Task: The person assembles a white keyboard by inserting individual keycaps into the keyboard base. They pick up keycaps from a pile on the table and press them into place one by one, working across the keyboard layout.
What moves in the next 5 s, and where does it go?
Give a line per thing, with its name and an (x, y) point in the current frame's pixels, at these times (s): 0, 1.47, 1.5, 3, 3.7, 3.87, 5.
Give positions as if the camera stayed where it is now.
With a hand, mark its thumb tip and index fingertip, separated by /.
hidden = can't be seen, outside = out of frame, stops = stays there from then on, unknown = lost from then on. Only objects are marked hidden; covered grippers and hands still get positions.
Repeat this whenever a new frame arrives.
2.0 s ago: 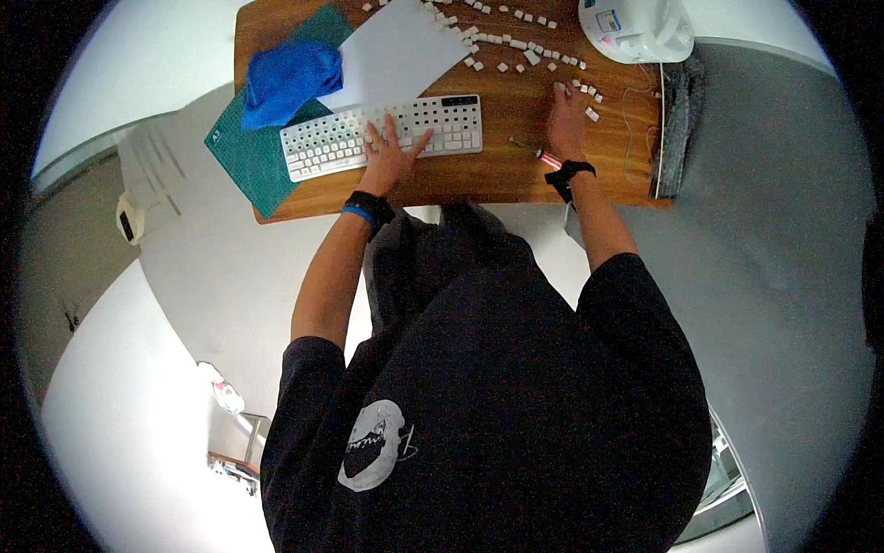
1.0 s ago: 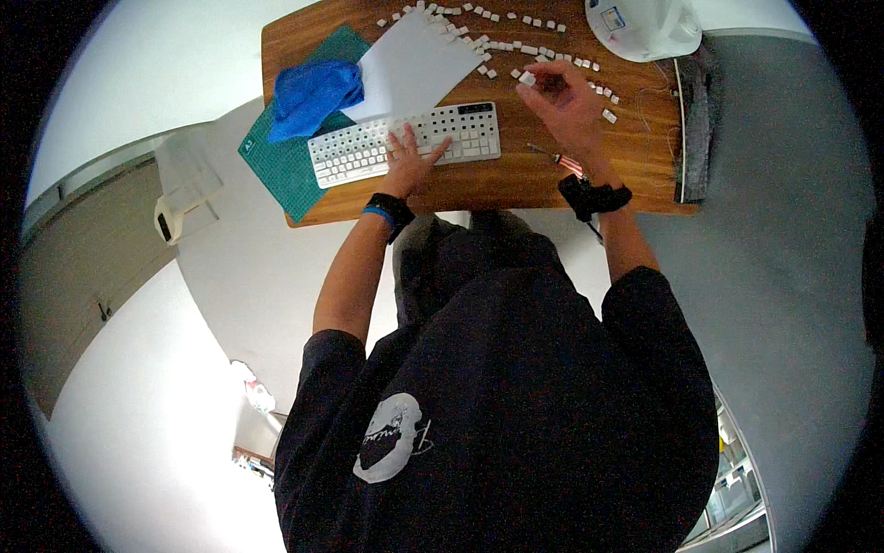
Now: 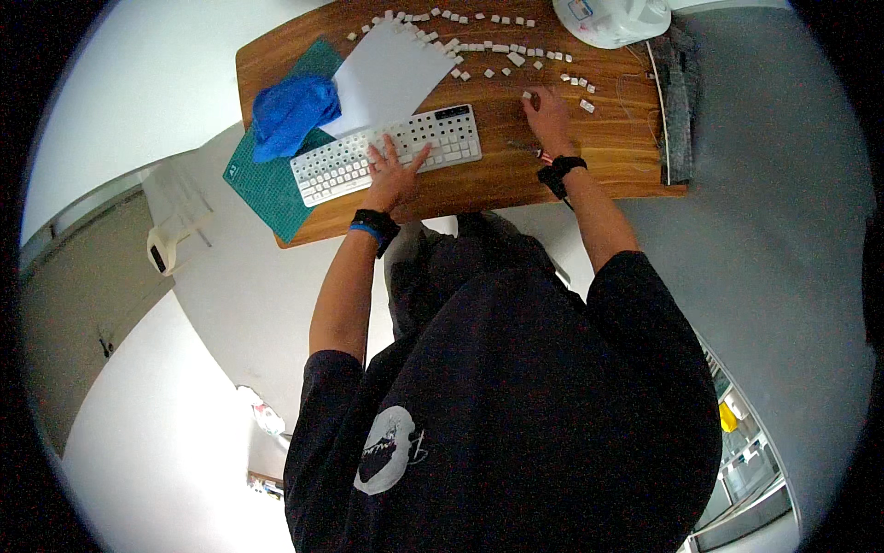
white keycap: (526, 95) (550, 90) stops
white keycap: (581, 82) hidden hidden (584, 79) (577, 76) (581, 76) (544, 102)
right hand: (523, 97)/(530, 89) (570, 85)/(570, 80) (569, 85)/(570, 79) (590, 86)/(582, 82) (586, 81)/(581, 72) (586, 85)/(580, 76) (541, 103)/(540, 97)

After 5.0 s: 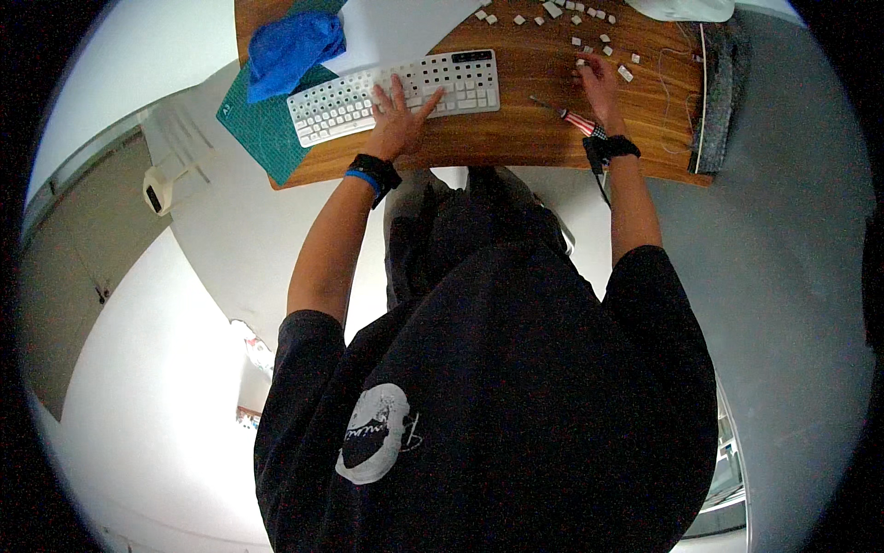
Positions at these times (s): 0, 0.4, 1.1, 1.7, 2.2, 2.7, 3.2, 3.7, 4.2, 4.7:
blue cloth: (293, 51) (293, 51) (293, 51) (293, 51) (293, 51) (293, 51) (293, 51) (283, 44) (247, 74) (302, 66)
white keycap: (580, 62) (609, 66) hidden hidden (604, 61) (582, 44) (494, 51) (436, 30) (337, 52) (334, 70)
left hand: (428, 126)/(440, 89) (424, 112)/(445, 89) (423, 112)/(445, 85) (431, 123)/(446, 85) (425, 113)/(446, 86) (421, 108)/(447, 85) (328, 66)/(308, 33) (252, 70)/(238, 60) (215, 109)/(195, 101) (282, 92)/(261, 84)
right hand: (577, 62)/(577, 56) (606, 69)/(619, 66) (589, 58)/(594, 44) (589, 59)/(593, 44) (601, 61)/(617, 50) (579, 52)/(585, 48) (497, 61)/(489, 46) (436, 44)/(423, 27) (344, 58)/(325, 49) (311, 104)/(308, 90)

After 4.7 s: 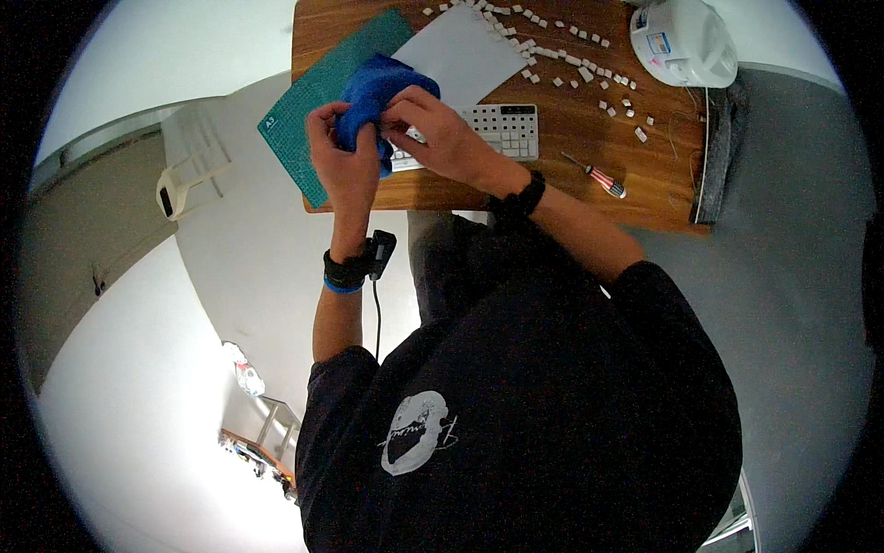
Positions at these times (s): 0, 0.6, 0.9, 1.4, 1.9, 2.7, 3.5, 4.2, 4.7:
blue cloth: (378, 100) (398, 108) (401, 108) (389, 120) (369, 103) stops
white keycap: (610, 111) (610, 111) (610, 111) (610, 111) (610, 111) (610, 111) (628, 108) (651, 106) (604, 117)
white keycap: (415, 111) (406, 127) (418, 126) (438, 126) (478, 131) (543, 119) hidden hidden hidden
left hand: (362, 121)/(344, 108) (372, 124)/(357, 113) (385, 125)/(367, 118) (363, 132)/(348, 123) (374, 133)/(340, 116) (437, 164)/(429, 131) stops
right hand: (389, 138)/(388, 125) (409, 131)/(405, 124) (404, 137)/(401, 125) (445, 128)/(433, 120) (480, 143)/(474, 123) (534, 124)/(549, 117) (608, 111)/(622, 103) (649, 117)/(646, 90) (598, 117)/(603, 109)

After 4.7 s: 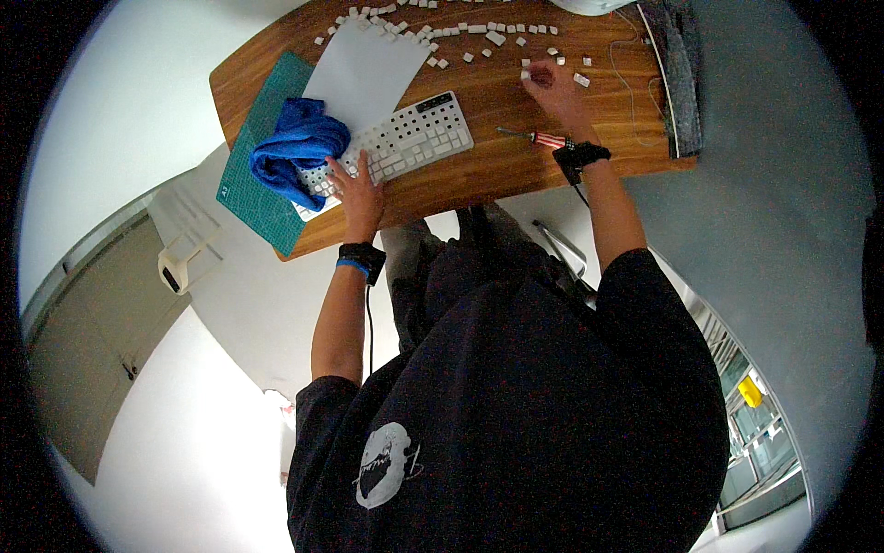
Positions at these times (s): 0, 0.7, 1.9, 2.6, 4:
white keycap: (525, 62) (526, 65) (501, 55) (499, 76) (499, 76)
white keycap: (552, 51) (552, 51) (552, 51) (552, 51) (512, 54)
right hand: (522, 77)/(527, 67) (529, 64)/(526, 56) (499, 66)/(501, 48) (548, 63)/(558, 56) (508, 55)/(506, 46)

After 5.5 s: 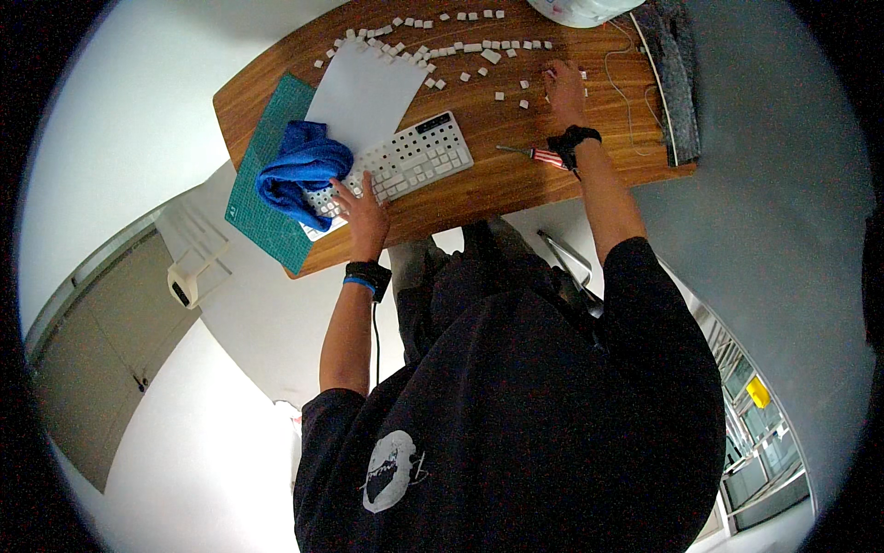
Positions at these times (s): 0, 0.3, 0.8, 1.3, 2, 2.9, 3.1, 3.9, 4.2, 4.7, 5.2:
white keycap: (548, 72) (531, 50) (513, 51) (546, 84) stops
white keycap: (547, 98) (547, 98) (547, 98) (547, 98) (547, 98) (547, 98) (547, 98) (547, 98) (547, 98) (538, 92) (511, 93)
white keycap: (583, 75) (583, 75) (583, 75) (583, 75) (560, 62) (522, 79) (509, 81) (569, 76) (556, 81) stops
right hand: (542, 71)/(546, 60) (530, 59)/(534, 46) (516, 64)/(522, 45) (544, 86)/(553, 77) (562, 68)/(561, 57) (528, 85)/(522, 66) (522, 84)/(512, 68) (574, 73)/(576, 66) (562, 84)/(565, 78) (541, 99)/(548, 88) (511, 97)/(527, 86)

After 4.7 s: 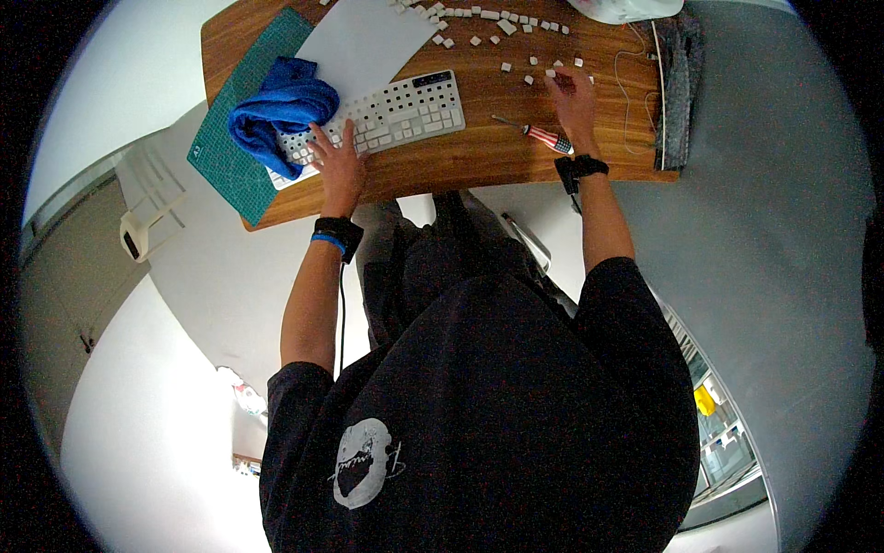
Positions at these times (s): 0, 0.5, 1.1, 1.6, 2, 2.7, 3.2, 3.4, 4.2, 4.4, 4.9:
white keycap: (550, 72) (536, 61) (523, 57) (464, 82) (447, 103) (448, 103) (450, 104) (451, 104) (462, 117) (465, 119) (456, 117)
left hand: (363, 153)/(350, 120) (365, 155)/(352, 119) (364, 155)/(351, 120) (363, 151)/(353, 121) (357, 150)/(354, 119) (357, 149)/(354, 119) (365, 151)/(352, 117) (357, 149)/(352, 120) (383, 156)/(363, 126) stops
right hand: (548, 80)/(557, 71) (528, 68)/(547, 62) (512, 66)/(531, 56) (465, 90)/(462, 74) (451, 108)/(450, 96) (449, 109)/(455, 98) (448, 110)/(455, 96) (447, 109)/(450, 95) (462, 117)/(466, 107) (464, 120)/(467, 110) (466, 134)/(466, 112)

